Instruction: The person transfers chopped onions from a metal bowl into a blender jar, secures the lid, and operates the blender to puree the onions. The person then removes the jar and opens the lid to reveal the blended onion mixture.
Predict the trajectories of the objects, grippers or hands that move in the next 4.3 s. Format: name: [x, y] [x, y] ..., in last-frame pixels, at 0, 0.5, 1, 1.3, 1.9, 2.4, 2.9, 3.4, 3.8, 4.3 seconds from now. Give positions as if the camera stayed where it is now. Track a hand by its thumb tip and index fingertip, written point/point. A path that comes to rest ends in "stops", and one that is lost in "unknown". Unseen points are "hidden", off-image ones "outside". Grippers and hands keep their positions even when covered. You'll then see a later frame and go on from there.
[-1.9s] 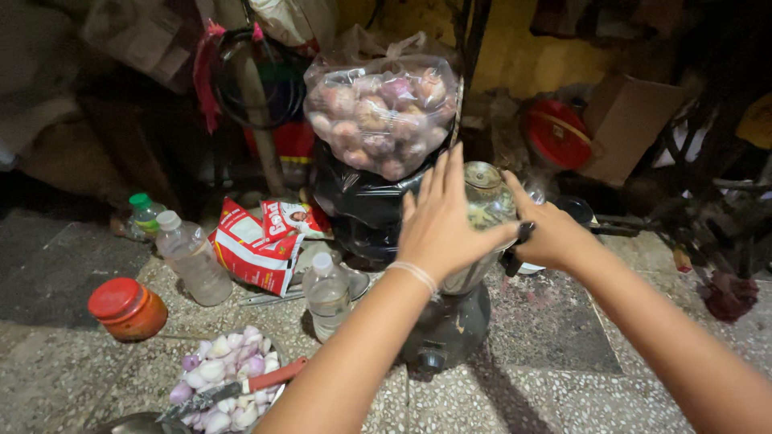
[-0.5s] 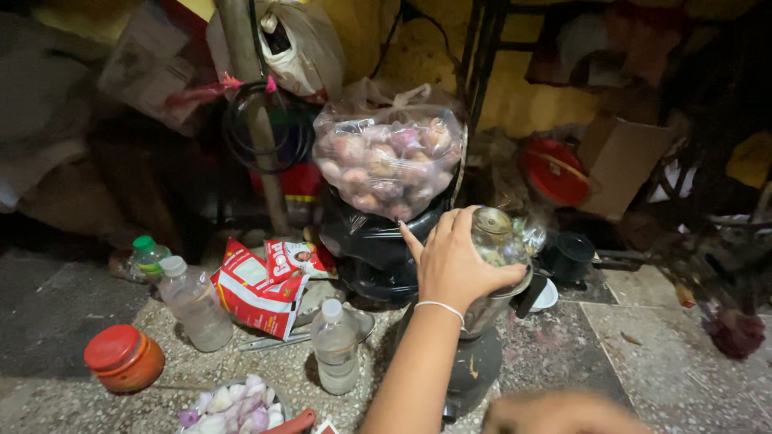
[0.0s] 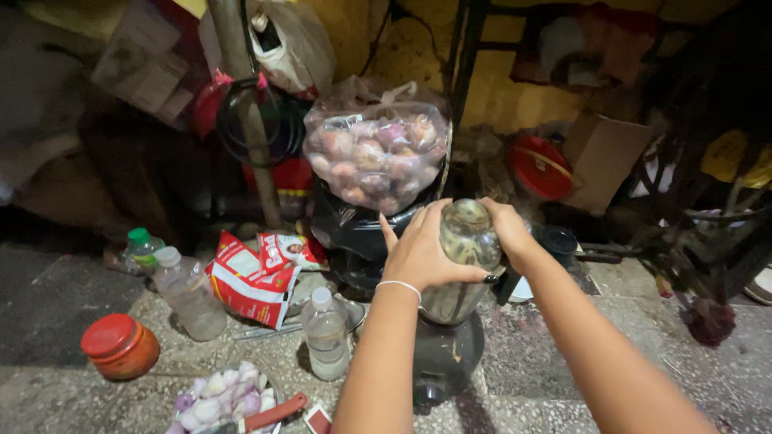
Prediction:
left hand: [487, 280]/[450, 200] [490, 279]/[441, 205] [487, 279]/[442, 206] [484, 277]/[441, 204] [485, 275]/[425, 204] [476, 276]/[423, 211] [454, 241]/[422, 212] stops
right hand: [485, 200]/[467, 214] [494, 205]/[476, 222] [499, 216]/[486, 214] [499, 213]/[482, 211] [500, 212]/[484, 215] [503, 214]/[489, 222] [504, 215]/[487, 217] stops

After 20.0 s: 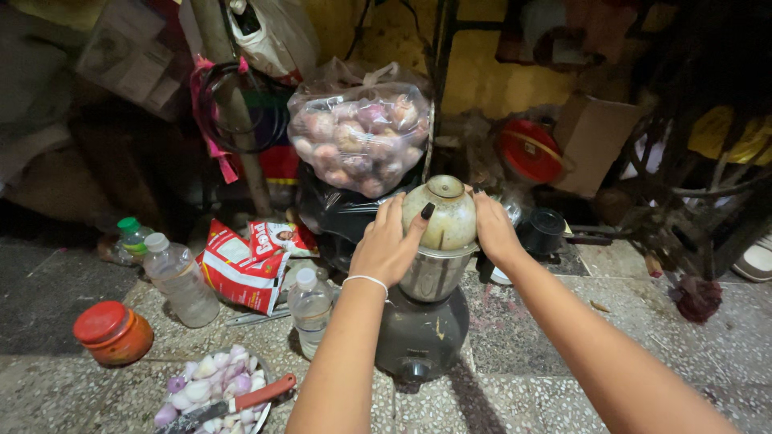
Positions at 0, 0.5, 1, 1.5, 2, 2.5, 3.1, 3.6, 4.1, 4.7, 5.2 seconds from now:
right hand: [480, 192]/[460, 197] [479, 191]/[459, 194] [479, 191]/[459, 200] [480, 191]/[456, 200] [479, 192]/[457, 201] [479, 191]/[456, 202] [478, 193]/[456, 198] [478, 191]/[463, 182] [480, 192]/[476, 170] [479, 187]/[459, 187] [479, 188]/[459, 187]

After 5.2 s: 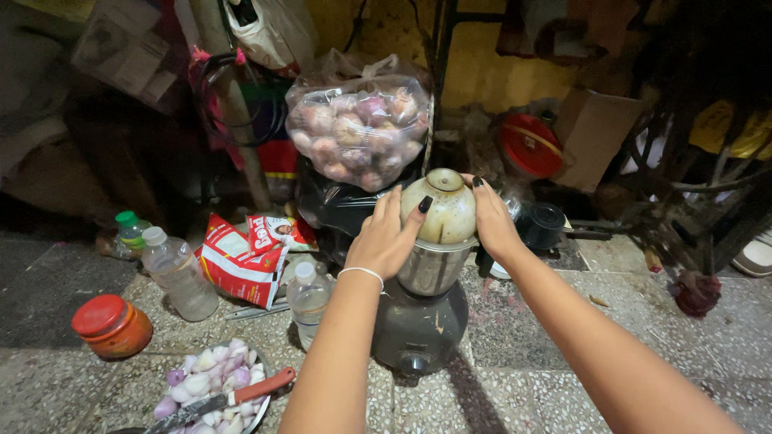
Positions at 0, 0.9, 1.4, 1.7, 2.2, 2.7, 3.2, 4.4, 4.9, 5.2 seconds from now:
right hand: [480, 180]/[459, 179] [481, 186]/[460, 192] [481, 184]/[460, 189] [481, 184]/[461, 192] [481, 184]/[461, 190] [480, 185]/[458, 187] [481, 184]/[461, 193] [480, 184]/[457, 188] [480, 185]/[465, 198] [480, 185]/[460, 193]

